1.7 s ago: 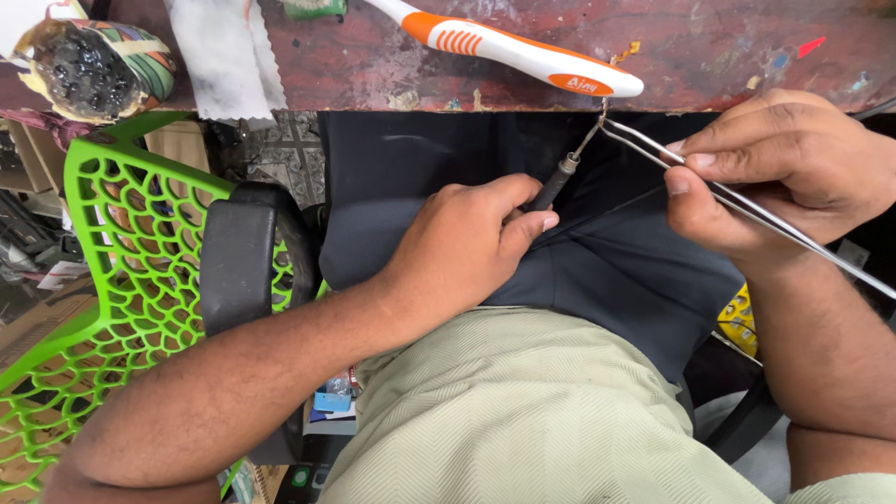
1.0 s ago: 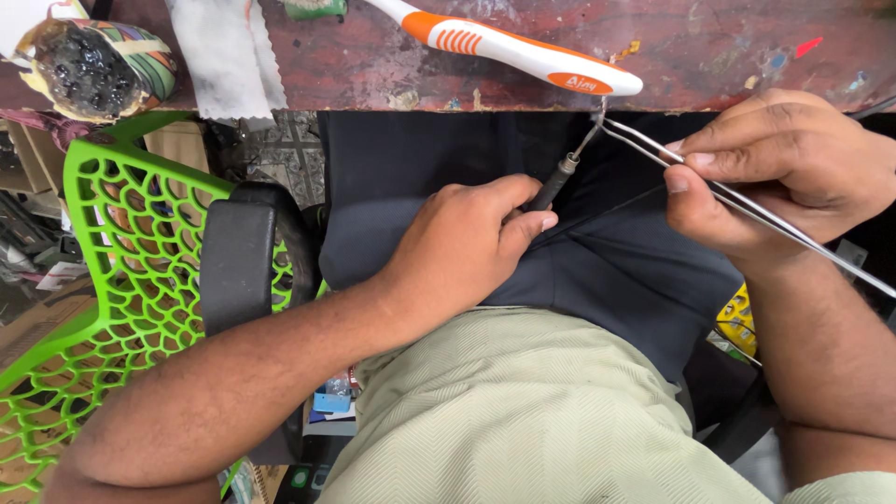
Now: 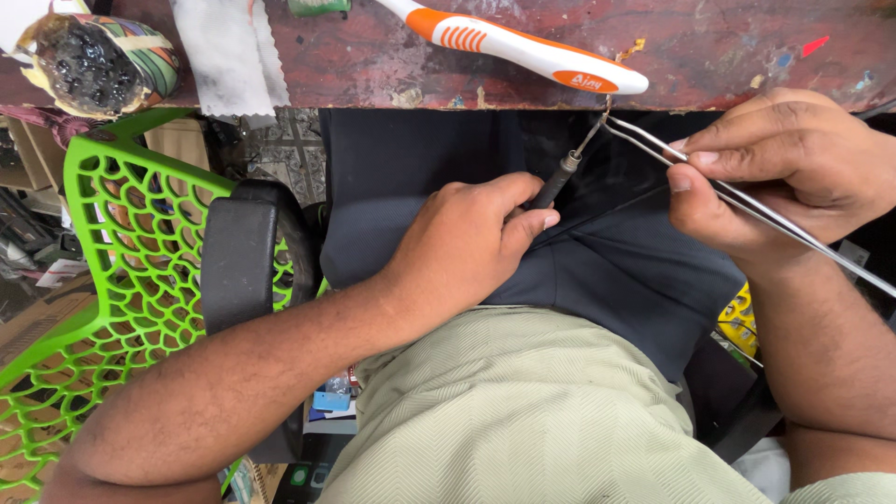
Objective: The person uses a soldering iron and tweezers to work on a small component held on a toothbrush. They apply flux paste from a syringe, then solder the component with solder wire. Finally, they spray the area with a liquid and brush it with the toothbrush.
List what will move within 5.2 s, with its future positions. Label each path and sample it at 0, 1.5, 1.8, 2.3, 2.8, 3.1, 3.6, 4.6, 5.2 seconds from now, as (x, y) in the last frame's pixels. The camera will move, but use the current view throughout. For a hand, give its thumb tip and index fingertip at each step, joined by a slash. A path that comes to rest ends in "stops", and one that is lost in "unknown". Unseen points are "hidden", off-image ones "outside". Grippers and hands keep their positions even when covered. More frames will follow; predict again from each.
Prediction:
black soldering iron: (554, 185) (571, 134) (562, 116) (541, 98) (518, 104) (493, 157) (492, 149) (501, 128) (495, 142)
curved metal tweezers: (752, 206) (780, 176) (780, 167) (839, 133) (833, 110) (768, 156) (731, 164) (724, 177) (712, 176)
left hand: (555, 214)/(537, 207) (570, 166)/(549, 159) (563, 149)/(542, 143) (541, 133)/(520, 129) (511, 142)/(489, 147) (488, 187)/(474, 184) (489, 176)/(471, 174) (499, 155)/(481, 154) (493, 166)/(476, 168)
right hand: (674, 165)/(706, 153) (711, 112)/(749, 97) (710, 96)/(751, 84) (794, 15)/(860, 3) (807, 22)/outside (648, 137)/(696, 88) (623, 123)/(647, 93) (587, 98)/(608, 91) (591, 124)/(612, 112)

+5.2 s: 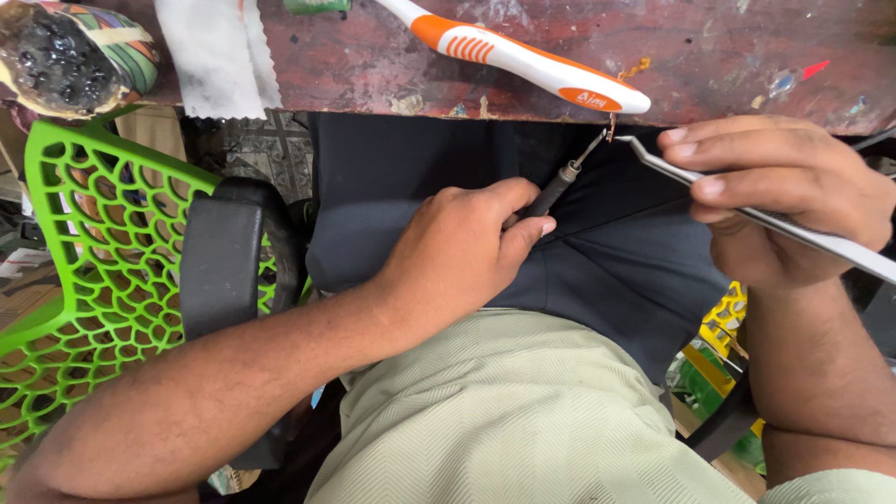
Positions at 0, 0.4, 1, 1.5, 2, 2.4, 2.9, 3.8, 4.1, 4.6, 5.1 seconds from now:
black soldering iron: (550, 195) (574, 230) (752, 412) (752, 474) outside outside outside outside outside outside outside
curved metal tweezers: (763, 218) (886, 220) (868, 162) outside stops
white and orange toothbrush: (469, 45) (469, 45) (469, 45) (469, 45) (469, 45) (487, 57) (482, 39) (483, 40) (488, 41) stops
left hand: (549, 222)/(527, 220) (578, 260)/(556, 251) (771, 479)/(736, 415) outside/(737, 478) outside outside outside (847, 62)/outside outside outside outside
right hand: (679, 194)/(700, 178) outside outside unknown

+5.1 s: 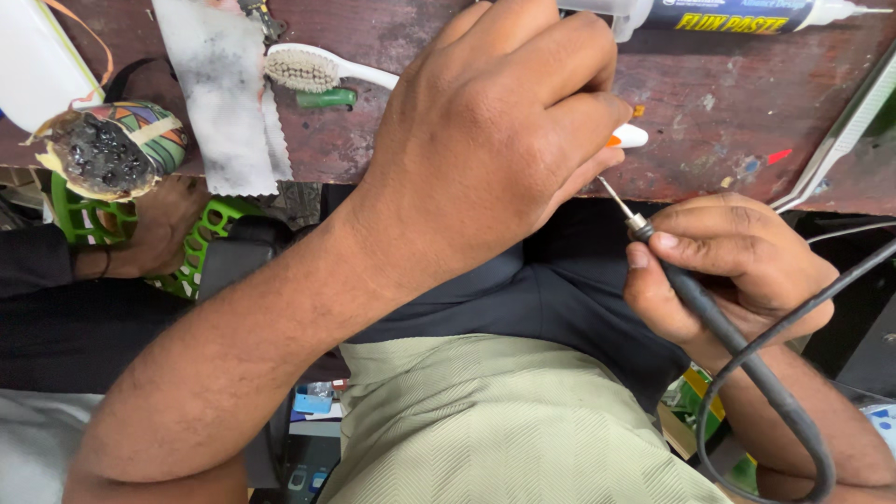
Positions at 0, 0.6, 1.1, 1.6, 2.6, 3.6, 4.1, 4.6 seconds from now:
black soldering iron: (699, 300) (699, 277) (699, 283) (702, 285) (709, 287) stops
left hand: (603, 163)/(596, 129) (601, 138)/(593, 96) (599, 149)/(592, 104) (598, 153)/(584, 117) (603, 150)/(587, 118) (605, 151)/(585, 119) (606, 149)/(596, 118) (603, 154)/(599, 113)
right hand: (638, 241)/(665, 236) (629, 220)/(660, 219) (631, 222)/(660, 222) (632, 224)/(662, 221) stops

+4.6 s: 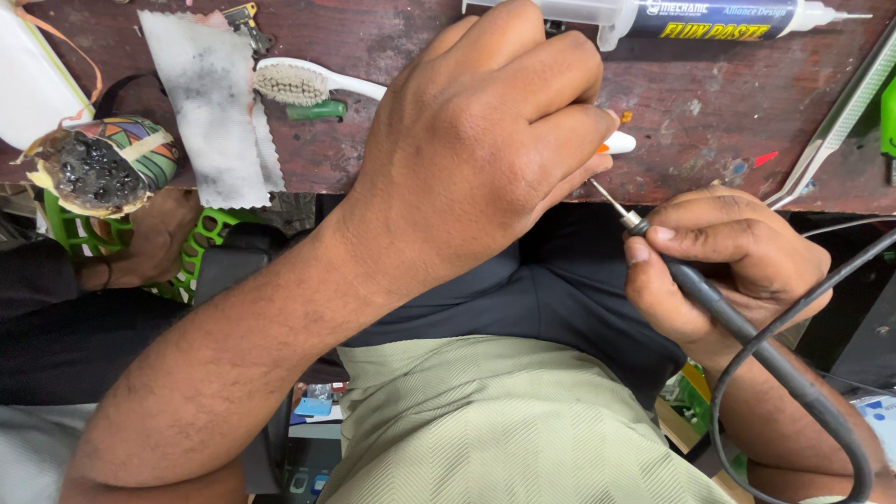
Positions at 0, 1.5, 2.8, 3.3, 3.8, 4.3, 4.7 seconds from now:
black soldering iron: (706, 295) (714, 295) hidden hidden hidden hidden outside
white and orange toothbrush: (442, 111) (455, 110) (476, 342) (405, 273) (407, 242) (430, 261) (473, 292)
left hand: (594, 172)/(589, 134) (614, 161)/(610, 132) (642, 376)/(638, 360) (589, 327)/(578, 307) (598, 304)/(588, 277) (617, 316)/(600, 291) (633, 325)/(633, 306)

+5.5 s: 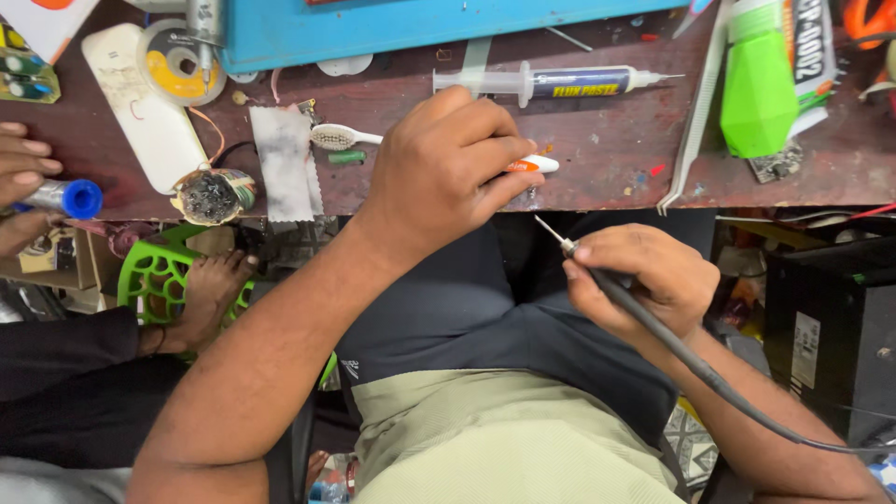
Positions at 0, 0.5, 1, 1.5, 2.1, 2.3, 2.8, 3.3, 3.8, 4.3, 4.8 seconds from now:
black soldering iron: (630, 308) (601, 237) (597, 205) (599, 201) (599, 200) (600, 203) (596, 207) (597, 210) stops
white and orange toothbrush: (433, 148) (418, 109) (413, 82) (416, 77) (415, 78) stops
left hand: (536, 182)/(528, 154) (517, 141)/(507, 104) (517, 112)/(492, 80) (517, 110)/(492, 75) (512, 109)/(494, 74) (514, 112)/(492, 77) stops
right hand: (570, 259)/(586, 247) (555, 195)/(570, 187) (551, 176)/(566, 164) (556, 173)/(563, 159) (551, 176)/(561, 161) (553, 179)/(563, 165) (547, 183)/(557, 167) (544, 187)/(552, 172) (546, 185)/(556, 170) stops

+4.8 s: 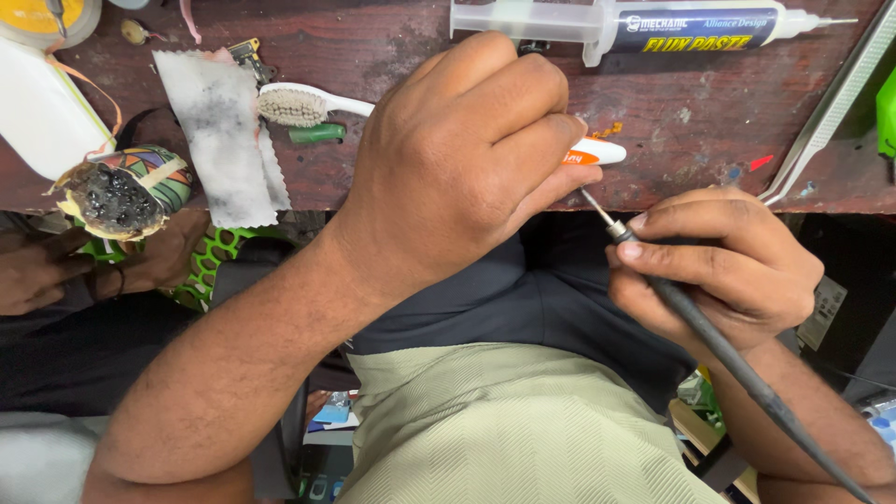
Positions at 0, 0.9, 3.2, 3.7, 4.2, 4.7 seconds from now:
black soldering iron: (682, 304) (722, 426) hidden hidden hidden hidden
white and orange toothbrush: (441, 127) (449, 178) (417, 226) (444, 211) (431, 161) (427, 139)
left hand: (580, 184)/(565, 145) (588, 234)/(562, 204) (574, 282)/(547, 254) (582, 267)/(571, 235) (574, 223)/(557, 187) (568, 201)/(544, 167)
right hand: (611, 247)/(632, 238) (638, 363)/(665, 372) outside (589, 309)/(594, 284) (572, 249)/(589, 222) (577, 237)/(595, 213)

